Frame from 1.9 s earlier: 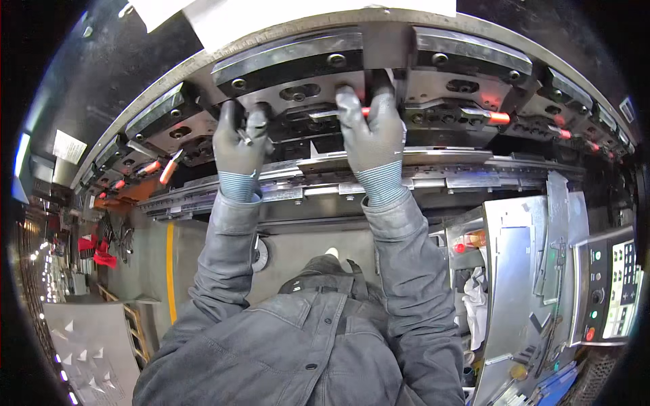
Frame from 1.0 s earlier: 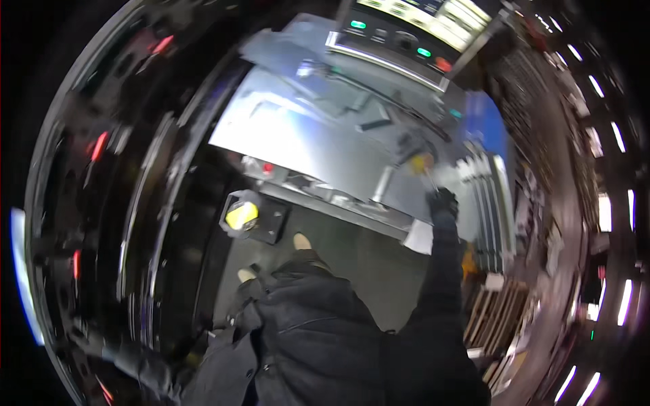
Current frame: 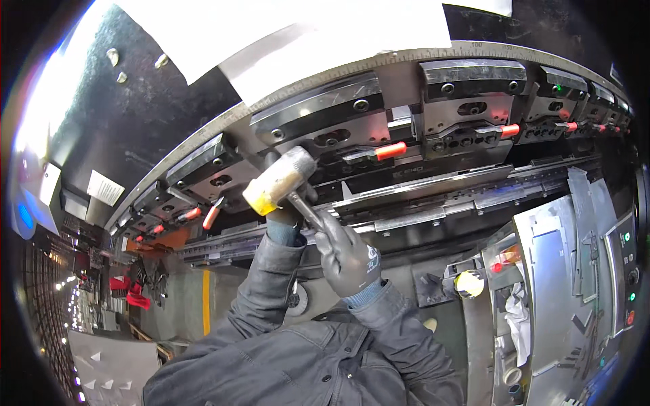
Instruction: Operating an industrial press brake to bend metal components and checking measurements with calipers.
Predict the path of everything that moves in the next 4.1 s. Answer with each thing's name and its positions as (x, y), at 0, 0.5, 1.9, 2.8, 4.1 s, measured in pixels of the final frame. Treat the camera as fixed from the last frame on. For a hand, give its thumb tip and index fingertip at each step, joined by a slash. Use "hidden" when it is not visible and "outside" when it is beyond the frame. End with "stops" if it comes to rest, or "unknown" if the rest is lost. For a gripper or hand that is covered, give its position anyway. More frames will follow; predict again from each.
yellow-faced mallet: (290, 193) (293, 185) (265, 211) (565, 371) (569, 370)
left hand: (289, 180)/(287, 156) (270, 181)/(271, 155) (300, 199)/(293, 176) (288, 125)/(276, 114) (331, 139)/(315, 138)
right hand: (325, 238)/(324, 207) (316, 238)/(318, 206) (347, 244)/(348, 217) (543, 383)/(553, 376) (572, 373)/(574, 365)

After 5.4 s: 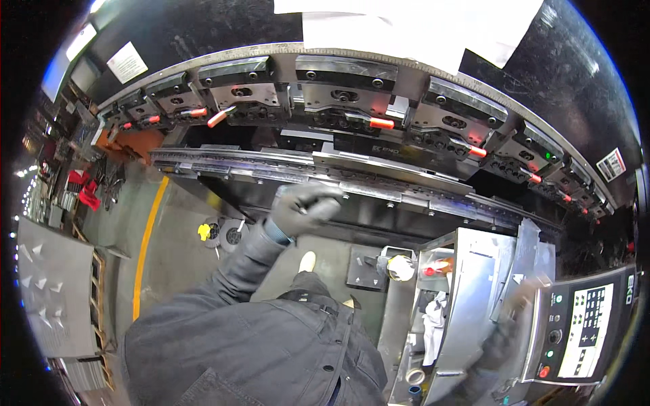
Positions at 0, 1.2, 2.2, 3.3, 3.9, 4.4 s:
claw hammer: (514, 313) (291, 138) (292, 132) hidden hidden (508, 361)
long L-shaped hex key: hidden hidden hidden hidden (287, 180) (276, 164)
left hand: (331, 201)/(338, 188) (290, 137)/(297, 127) (278, 135)/(287, 133) (242, 118)/(249, 103) (292, 109)/(287, 95) (289, 103)/(291, 93)
right hand: (448, 295)/(458, 274) (300, 181)/(306, 155) (285, 178)/(293, 152) (500, 374)/(511, 365) (494, 299)/(526, 265) (362, 113)/(379, 116)

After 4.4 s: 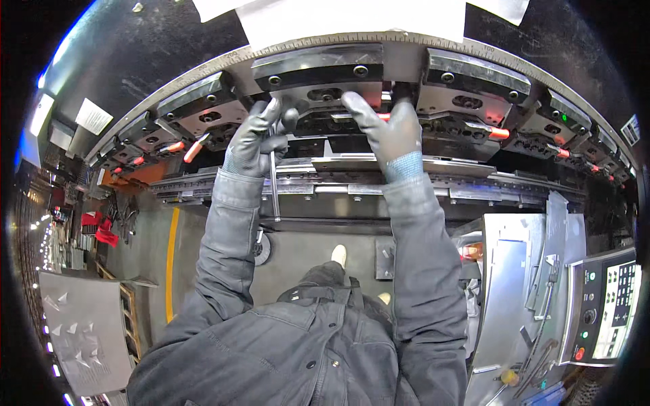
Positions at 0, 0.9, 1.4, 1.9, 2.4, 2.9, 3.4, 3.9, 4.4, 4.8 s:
long L-shaped hex key: (274, 183) (289, 174) (285, 174) (289, 178) (311, 200) (387, 144) (379, 135) (369, 122) (389, 118) (351, 140)
left hand: (274, 113)/(274, 100) (274, 111)/(265, 102) (268, 110)/(266, 100) (272, 100)/(279, 88) (281, 135)/(287, 121) (337, 133)/(350, 137) (336, 120)/(349, 127) (337, 116)/(346, 124) (343, 109)/(357, 118) (327, 112)/(337, 122)
right hand: (359, 108)/(379, 107) (362, 98)/(374, 97) (357, 96)/(372, 113) (354, 95)/(370, 112) (329, 227)/(343, 189) (440, 161)/(429, 145) (427, 133)/(425, 125) (408, 100)/(409, 92) (433, 101)/(428, 95) (348, 169)/(354, 156)

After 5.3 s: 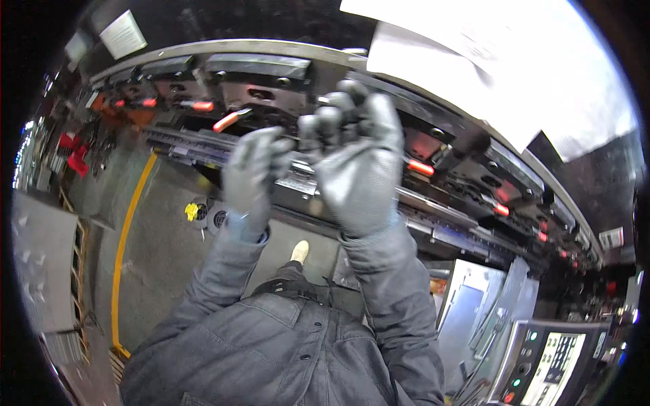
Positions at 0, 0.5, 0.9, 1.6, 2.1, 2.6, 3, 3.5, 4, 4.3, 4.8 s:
long L-shaped hex key: (350, 107) (454, 127) (452, 157) (389, 168) (300, 109) (454, 159) (388, 151) (303, 106) (410, 103) (410, 108) (414, 135)
left hand: (273, 134)/(282, 123) (401, 126)/(378, 116) (400, 130)/(368, 110) (381, 134)/(350, 102) (283, 209)/(274, 174) (451, 183)/(452, 141) (416, 199)/(400, 184) (326, 215)/(329, 201) (400, 172)/(409, 143) (404, 177)/(414, 146) (405, 175)/(412, 133)
right hand: (375, 99)/(342, 83) (480, 125)/(440, 84) (485, 157)/(458, 121) (405, 189)/(420, 176) (355, 126)/(335, 126) (429, 190)/(433, 162) (404, 206)/(408, 188) (352, 119)/(331, 118) (456, 167)/(459, 143) (439, 116)/(434, 93) (437, 134)/(447, 116)

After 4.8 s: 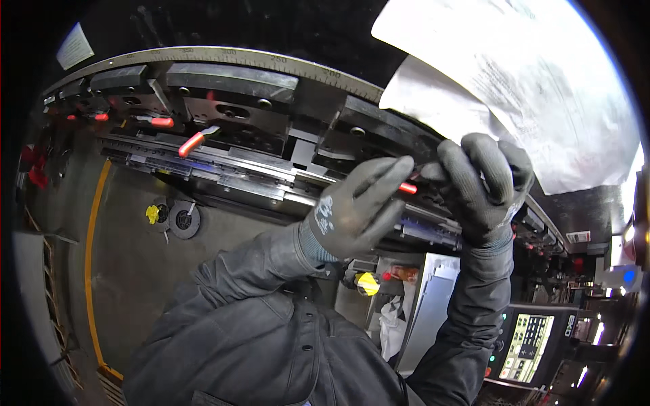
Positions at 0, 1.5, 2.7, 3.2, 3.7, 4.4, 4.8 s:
yellow-faced mallet: (426, 386) (426, 386) (456, 380) (460, 320) (467, 334) stops
long L-shaped hex key: (422, 171) hidden (437, 375) (438, 382) stops
left hand: (397, 190)/(410, 154) (330, 96)/(333, 90) (418, 363)/(409, 360) (416, 348)/(411, 346) (393, 319)/(390, 316) unknown
right hand: (435, 156)/(448, 142) (400, 128)/(407, 112) (425, 384)/(428, 380) (441, 320)/(442, 317) (529, 323)/(539, 325) (501, 358)/(510, 363) (503, 358)/(513, 364)

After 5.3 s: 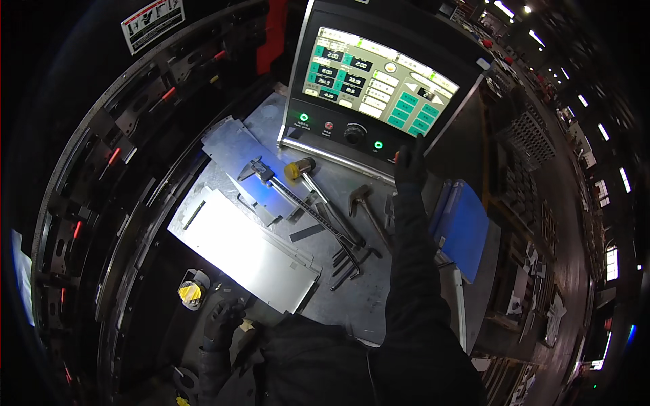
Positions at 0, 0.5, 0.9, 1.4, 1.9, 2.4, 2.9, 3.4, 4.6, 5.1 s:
sheet metal panel with square cutouts: (250, 252) (250, 252) (250, 252) (253, 251) (207, 282) (152, 300) (147, 259) (140, 269) (142, 264) (145, 261)
left hand: (228, 303)/(234, 295) (245, 289)/(250, 285) (237, 282)/(241, 282) (239, 253)/(240, 257) (195, 286)/(197, 277) (144, 343)/(141, 330) (126, 299)/(133, 298) (123, 302)/(133, 304) (121, 297)/(125, 302) (123, 296)/(123, 303)
right hand: (404, 147)/(416, 134) (325, 258)/(321, 240) (330, 264)/(334, 248) (327, 270)/(327, 260) (297, 246)/(295, 225) (197, 226)/(201, 225) (181, 188)/(188, 195) (162, 206)/(174, 212) (172, 193)/(184, 199) (181, 192)/(191, 198)

